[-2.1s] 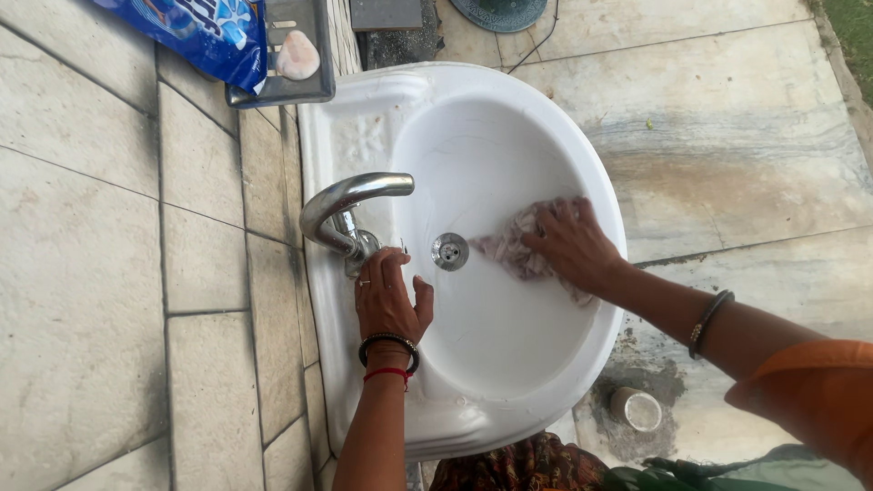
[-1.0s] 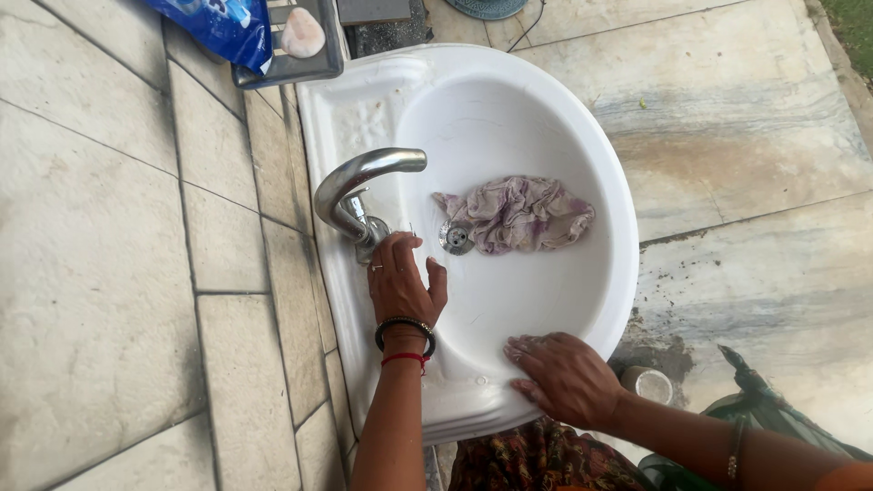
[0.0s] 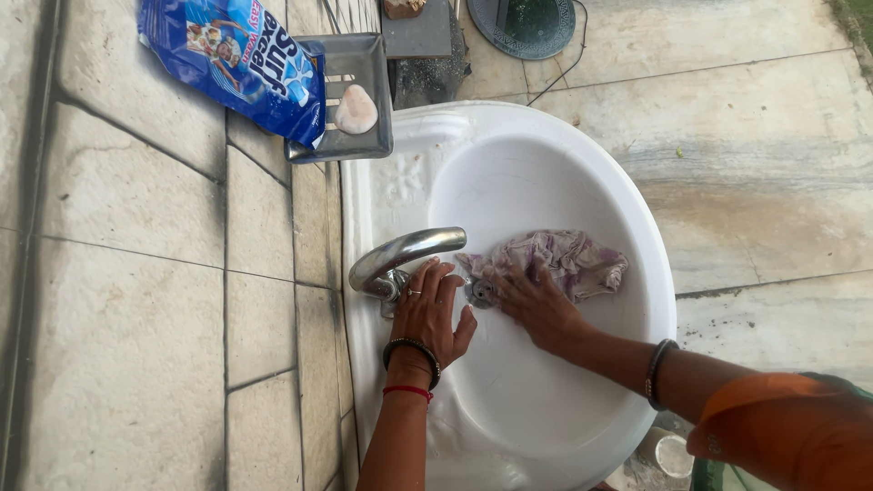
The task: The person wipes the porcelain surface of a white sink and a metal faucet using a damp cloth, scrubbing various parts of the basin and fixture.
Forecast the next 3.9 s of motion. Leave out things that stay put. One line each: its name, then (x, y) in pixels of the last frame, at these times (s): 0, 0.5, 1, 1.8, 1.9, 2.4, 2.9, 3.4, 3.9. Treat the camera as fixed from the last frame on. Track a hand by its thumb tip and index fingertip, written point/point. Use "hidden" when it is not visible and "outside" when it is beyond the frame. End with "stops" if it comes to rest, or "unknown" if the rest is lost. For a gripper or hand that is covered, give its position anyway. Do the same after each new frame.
white and purple cloth: (557, 262) (524, 305) (517, 374) (479, 391) (500, 383) (502, 115) (299, 68) (282, 66) (282, 66)
left hand: (465, 309)/(456, 281) (462, 297)/(455, 274) (462, 296)/(453, 275) (463, 320)/(456, 299) (461, 306)/(456, 285) (463, 306)/(452, 279) stops
right hand: (518, 327)/(491, 297) (476, 329)/(466, 301) (516, 347)/(512, 310) (495, 398)/(479, 357) (488, 367)/(486, 335) (504, 56)/(514, 16) (351, 23)/outside (412, 240)/(408, 247) (423, 245)/(421, 240)

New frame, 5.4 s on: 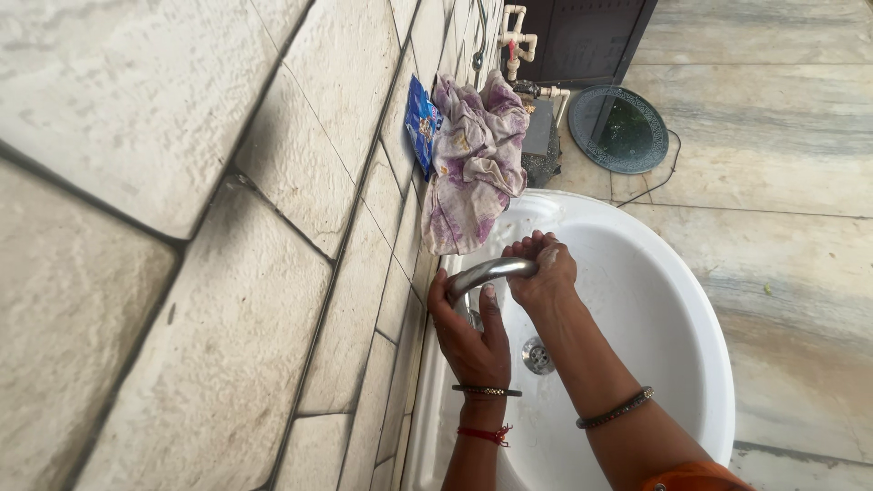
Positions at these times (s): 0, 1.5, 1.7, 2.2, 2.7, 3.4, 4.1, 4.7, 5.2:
curved chrome faucet spout: (487, 270) (452, 279) (452, 279) (452, 279) (452, 279) (452, 279) (452, 279) (452, 279) (468, 271)
left hand: (481, 292)/(437, 278) (476, 225)/(494, 217) (475, 227)/(503, 212) (477, 252)/(473, 231) (501, 245)/(497, 236) (508, 332)/(495, 315) (516, 324)/(514, 300) (466, 279)/(461, 256) (471, 278)/(440, 270)
right hand: (547, 235)/(537, 236) (471, 235)/(473, 208) (467, 247)/(465, 203) (466, 279)/(474, 220) (465, 223)/(469, 200) (491, 257)/(491, 240) (494, 252)/(505, 231) (534, 211)/(541, 201) (542, 200)/(561, 199)

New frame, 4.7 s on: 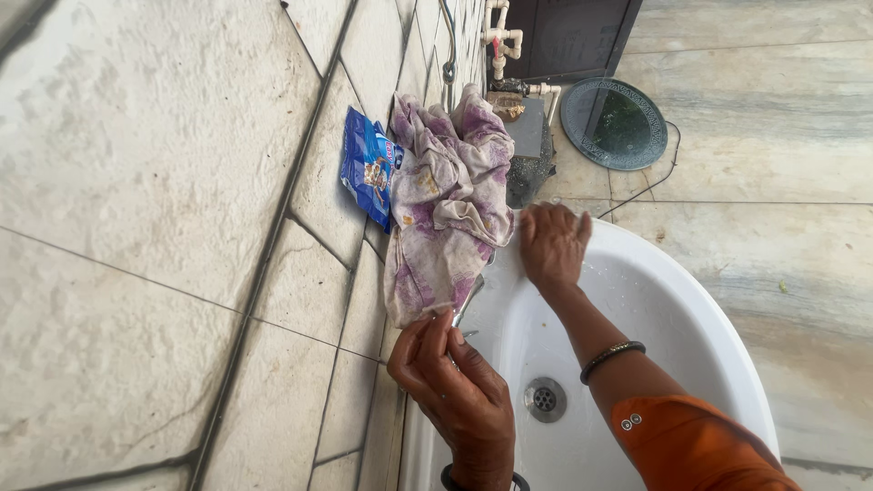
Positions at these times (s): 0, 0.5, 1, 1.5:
curved chrome faucet spout: (464, 303) (460, 318) (456, 320) (447, 320)
left hand: (458, 334)/(449, 307) (465, 327)/(425, 319) (461, 333)/(429, 328) (461, 333)/(432, 323)
right hand: (534, 222)/(541, 208) (543, 211)/(564, 206) (450, 295)/(447, 264) (495, 281)/(542, 275)

